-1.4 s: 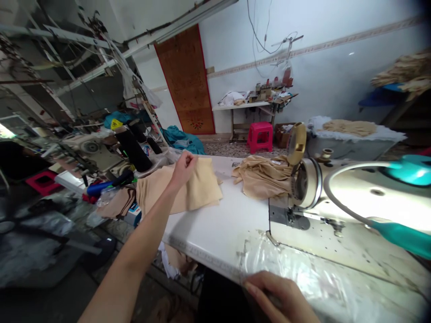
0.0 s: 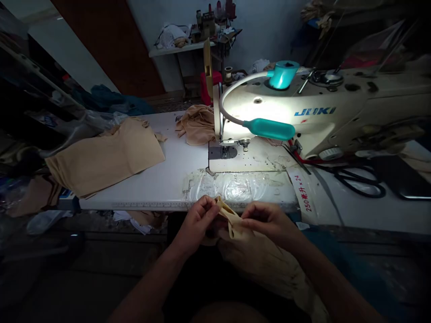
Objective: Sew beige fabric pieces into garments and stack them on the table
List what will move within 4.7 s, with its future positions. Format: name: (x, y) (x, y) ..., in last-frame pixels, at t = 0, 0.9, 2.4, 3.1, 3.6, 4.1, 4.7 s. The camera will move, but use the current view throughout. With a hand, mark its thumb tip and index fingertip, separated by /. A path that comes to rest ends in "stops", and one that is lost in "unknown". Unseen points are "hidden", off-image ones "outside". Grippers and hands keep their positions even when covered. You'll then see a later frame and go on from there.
beige garment body panel: (228, 226) (219, 235) (225, 223) (227, 226) (227, 179) (223, 171) (225, 168)
left hand: (221, 205)/(216, 212) (219, 229)/(215, 238) (176, 187)/(175, 200) (182, 197)/(180, 202) (197, 158)/(193, 154) (199, 150)/(199, 140) (210, 180)/(205, 183)
right hand: (239, 224)/(243, 224) (229, 230)/(229, 235) (274, 207)/(284, 221) (271, 202)/(270, 212) (251, 155)/(256, 154) (246, 155)/(245, 151) (249, 187)/(253, 184)

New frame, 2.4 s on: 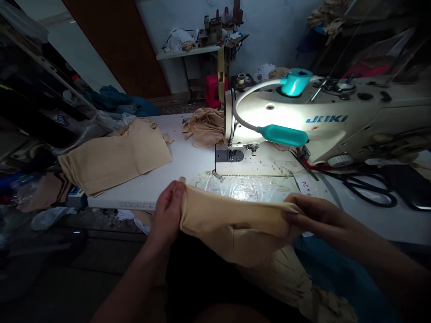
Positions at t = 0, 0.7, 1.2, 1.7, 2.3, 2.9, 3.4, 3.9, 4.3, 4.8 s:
beige garment body panel: (236, 226) (236, 229) (233, 182) (230, 174) (233, 171) (233, 176) (237, 180) stops
beige fabric piece with strap: hidden hidden hidden hidden hidden hidden (280, 252) (288, 271) (313, 267) (255, 249)
left hand: (187, 188)/(184, 201) (190, 199)/(188, 203) (203, 160)/(200, 156) (207, 153)/(207, 143) (218, 183)/(212, 185) (212, 185)/(215, 177) (262, 247)/(262, 249) (306, 280)/(306, 281) (315, 269)/(302, 275) (262, 247)/(257, 259)
right hand: (286, 213)/(294, 227) (279, 208)/(277, 218) (258, 160)/(263, 159) (254, 159)/(252, 156) (257, 191)/(261, 189) (261, 191)/(252, 185) (304, 259)/(300, 261) (320, 291)/(313, 286) (322, 263)/(322, 264) (263, 236)/(259, 225)

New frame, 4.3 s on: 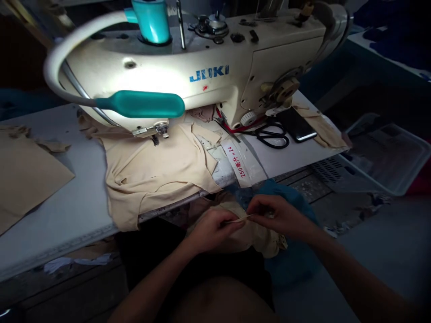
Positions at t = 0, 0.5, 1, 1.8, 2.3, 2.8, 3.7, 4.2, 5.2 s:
beige garment body panel: (159, 170) (159, 170) (159, 170) (159, 170) (159, 170) (159, 170) (148, 176) (148, 176) (150, 170)
beige fabric piece with strap: (239, 229) (184, 244) outside (103, 161) (115, 156) (115, 157) (105, 158) (103, 154) (108, 146)
left hand: (245, 224)/(240, 233) (199, 232)/(200, 242) outside (145, 170)/(150, 170) (148, 168)/(155, 166) (145, 170)/(155, 165) (143, 176)/(154, 166) (143, 155)/(149, 142) (147, 142)/(154, 139)
right hand: (249, 217)/(250, 217) (197, 221)/(193, 211) (190, 171)/(192, 169) (142, 155)/(153, 156) (161, 150)/(162, 149) (161, 150)/(161, 149) (158, 185)/(155, 169) (156, 180)/(153, 165) (155, 169)/(153, 155)

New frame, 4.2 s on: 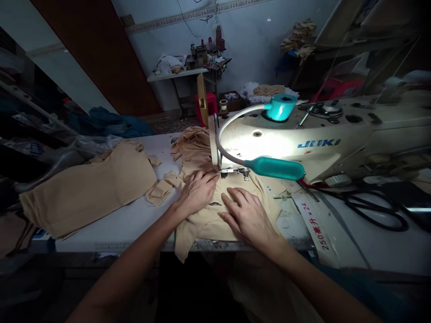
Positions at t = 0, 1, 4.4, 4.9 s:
beige garment body panel: (221, 208) (219, 201) (232, 204) (224, 206)
left hand: (215, 185)/(221, 175) (217, 173)/(222, 171) (213, 196)/(225, 187) (213, 190)/(226, 185)
right hand: (222, 212)/(222, 197) (221, 201)/(222, 188) (343, 202)/(357, 181) (238, 196)/(227, 188)

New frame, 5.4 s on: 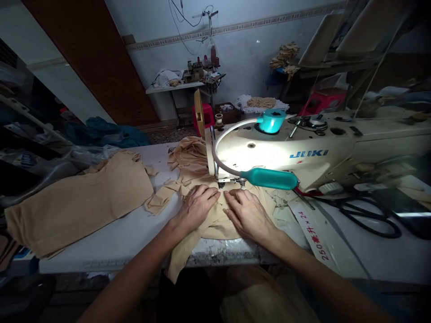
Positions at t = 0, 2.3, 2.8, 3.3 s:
beige garment body panel: (221, 215) (235, 222) (232, 220) (234, 226)
beige fabric piece with strap: (190, 188) (191, 204) (196, 206) (194, 207)
left hand: (212, 200)/(221, 194) (239, 228)/(229, 204) (199, 239)/(211, 225) (189, 239)/(206, 231)
right hand: (226, 209)/(223, 194) (227, 183)/(226, 184) (256, 247)/(254, 241) (228, 292)/(233, 302)

